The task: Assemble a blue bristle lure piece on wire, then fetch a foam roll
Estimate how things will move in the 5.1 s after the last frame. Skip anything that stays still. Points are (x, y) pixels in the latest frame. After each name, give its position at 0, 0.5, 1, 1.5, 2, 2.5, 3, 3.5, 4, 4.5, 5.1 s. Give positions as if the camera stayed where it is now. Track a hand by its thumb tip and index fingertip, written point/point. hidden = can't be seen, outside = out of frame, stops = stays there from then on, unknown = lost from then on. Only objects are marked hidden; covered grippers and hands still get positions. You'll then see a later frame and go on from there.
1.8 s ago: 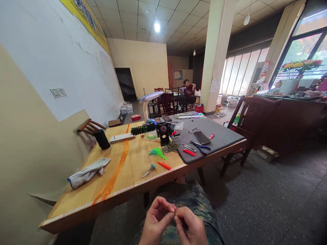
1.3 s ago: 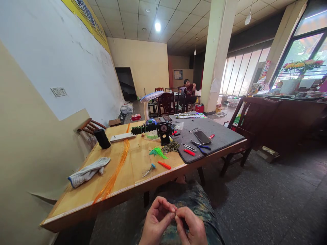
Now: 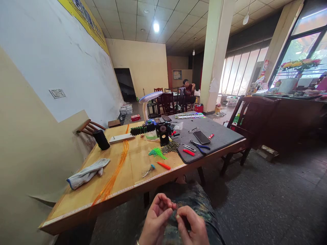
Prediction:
left hand: (172, 209)/(167, 202) (172, 212)/(167, 198) (171, 212)/(166, 195) (171, 211)/(166, 193) (171, 210)/(165, 195) (170, 211)/(164, 196) (171, 210)/(165, 196) (171, 210)/(166, 199) stops

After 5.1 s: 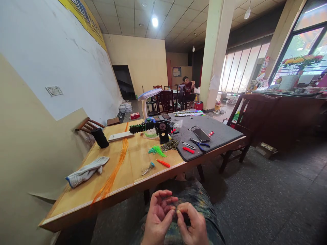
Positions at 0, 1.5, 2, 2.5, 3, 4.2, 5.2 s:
left hand: (173, 208)/(167, 195) (170, 209)/(167, 198) (170, 209)/(167, 198) (171, 209)/(167, 197) (170, 209)/(167, 198) (171, 210)/(167, 197) (165, 214)/(165, 191)

